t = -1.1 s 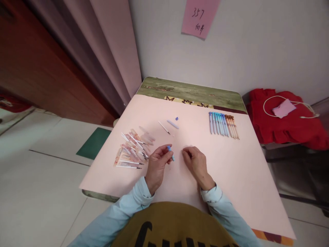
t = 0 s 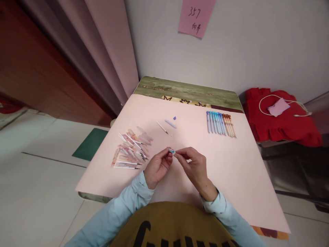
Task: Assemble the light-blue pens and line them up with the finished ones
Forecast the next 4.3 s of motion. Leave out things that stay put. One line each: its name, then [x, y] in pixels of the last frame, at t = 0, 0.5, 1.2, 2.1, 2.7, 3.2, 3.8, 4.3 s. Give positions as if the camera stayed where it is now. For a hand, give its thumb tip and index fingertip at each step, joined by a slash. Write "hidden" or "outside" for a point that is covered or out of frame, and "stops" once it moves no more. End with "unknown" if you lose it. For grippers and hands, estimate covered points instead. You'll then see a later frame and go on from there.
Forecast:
blue pen top section: [172, 151] [172, 152] [162, 150] [164, 150] [166, 151] [169, 156] [162, 152] [162, 151]
pale blue pen barrel: [170, 124] [170, 124] [170, 124] [168, 122] [179, 139] [179, 145] [163, 157] [163, 158]
white ink refill: [162, 127] [162, 127] [162, 127] [162, 127] [162, 127] [162, 127] [162, 127] [178, 134]
left hand: [168, 148]/[169, 149] [170, 150]/[170, 150] [160, 148]/[160, 148] [161, 148]/[162, 147] [165, 148]/[167, 147] [164, 153]/[166, 154] [157, 152]/[159, 150] [157, 149]/[160, 148]
right hand: [176, 154]/[176, 154] [176, 155]/[174, 153] [173, 137]/[171, 137] [168, 129]/[169, 129] [179, 142]/[180, 143] [177, 148]/[177, 146] [172, 133]/[171, 134] [178, 136]/[178, 139]

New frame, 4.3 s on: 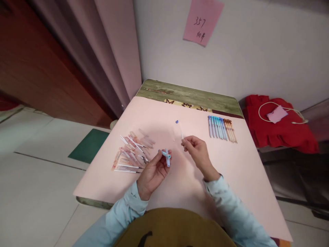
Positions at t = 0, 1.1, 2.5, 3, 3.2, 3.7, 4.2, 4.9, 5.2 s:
blue pen top section: [166, 154] [172, 155] [169, 156] [161, 158] [157, 154] [172, 155] [169, 153] [167, 153] [171, 152]
pale blue pen barrel: [168, 161] [176, 162] [190, 148] [190, 147] [190, 147] [191, 146] [189, 150] [191, 148] [192, 158]
white ink refill: [182, 137] [183, 180] [188, 159] hidden hidden hidden [188, 160] [186, 148] [180, 152]
tiny white pen part: [175, 140] [175, 140] [175, 140] [174, 141] [175, 143] [178, 153] hidden hidden hidden
left hand: [161, 152]/[163, 151] [167, 155]/[170, 154] [164, 154]/[165, 153] [157, 157]/[157, 156] [153, 153]/[154, 153] [167, 154]/[168, 154] [164, 153]/[166, 152] [163, 152]/[164, 152] [167, 150]/[169, 151]
right hand: [183, 140]/[182, 142] [184, 170]/[180, 161] [192, 155]/[189, 153] [175, 140]/[174, 141] [176, 141]/[175, 143] [181, 158]/[176, 153] [196, 148]/[192, 144] [195, 149]/[192, 146] [195, 162]/[191, 157]

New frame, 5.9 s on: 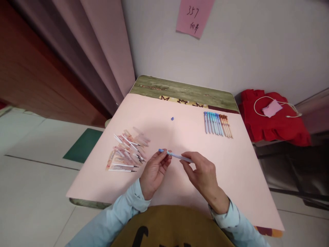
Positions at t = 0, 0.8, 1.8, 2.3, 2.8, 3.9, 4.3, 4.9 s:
pale blue pen barrel: [181, 158] [183, 161] [176, 161] [174, 160] [176, 163] [175, 162] [178, 161] [176, 159]
left hand: [166, 152]/[166, 151] [170, 153]/[171, 153] [167, 152]/[164, 148] [168, 152]/[163, 148] [170, 152]/[165, 148] [173, 152]/[174, 155] [173, 152]/[175, 152] [173, 153]/[176, 155]
right hand: [185, 161]/[183, 157] [183, 161]/[184, 161] [177, 164]/[180, 159] [178, 162]/[176, 168] [178, 162]/[174, 170] [177, 169]/[177, 173] [177, 166]/[181, 170] [180, 163]/[177, 173]

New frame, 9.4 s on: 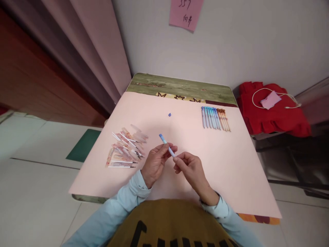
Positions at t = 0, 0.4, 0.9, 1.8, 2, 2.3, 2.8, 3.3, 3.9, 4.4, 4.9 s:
blue pen top section: [163, 139] [163, 138] [166, 139] [181, 142] [180, 142] [178, 144] [183, 146] [186, 139] [188, 141] [189, 144] [192, 144]
pale blue pen barrel: [172, 153] [174, 158] [173, 159] [176, 167] [177, 169] [177, 170] [179, 170] [185, 159] [188, 161] stops
left hand: [168, 145]/[171, 146] [168, 144]/[172, 146] [169, 145]/[173, 147] [179, 157]/[185, 161] [180, 160]/[183, 165] [183, 163]/[182, 164] [186, 164]/[182, 165] [191, 153]/[188, 154] [195, 154]/[193, 153] [192, 156]/[193, 157] [192, 155]/[196, 156]
right hand: [173, 158]/[175, 163] [178, 153]/[171, 161] [175, 157]/[169, 164] [181, 149]/[167, 149] [181, 151]/[171, 157] [175, 154]/[176, 156] [187, 150]/[176, 150] [187, 146]/[182, 148] [187, 146]/[182, 149] [191, 149]/[184, 151] [194, 149]/[186, 151]

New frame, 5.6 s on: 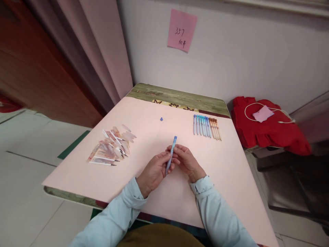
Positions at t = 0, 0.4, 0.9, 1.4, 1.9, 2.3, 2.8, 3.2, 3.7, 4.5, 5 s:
blue pen top section: [174, 142] [174, 143] [174, 143] [175, 143] [156, 130] [160, 129] [157, 132] stops
pale blue pen barrel: [169, 163] [169, 161] [170, 161] [170, 164] [160, 145] [166, 145] [170, 148] [168, 145] stops
left hand: [173, 153]/[176, 156] [172, 151]/[174, 152] [172, 152]/[174, 155] [173, 152]/[175, 153] [158, 137]/[161, 141] [153, 134]/[163, 137] [162, 135]/[163, 137] [162, 137]/[163, 138] [163, 138]/[164, 140] [163, 137]/[164, 139] [164, 136]/[163, 138]
right hand: [174, 148]/[170, 148] [172, 149]/[170, 150] [174, 149]/[167, 147] [173, 151]/[168, 149] [165, 152]/[168, 155] [166, 152]/[168, 154] [170, 150]/[173, 150] [174, 147]/[168, 155] [175, 146]/[169, 155] [172, 148]/[168, 155] [171, 149]/[168, 154]

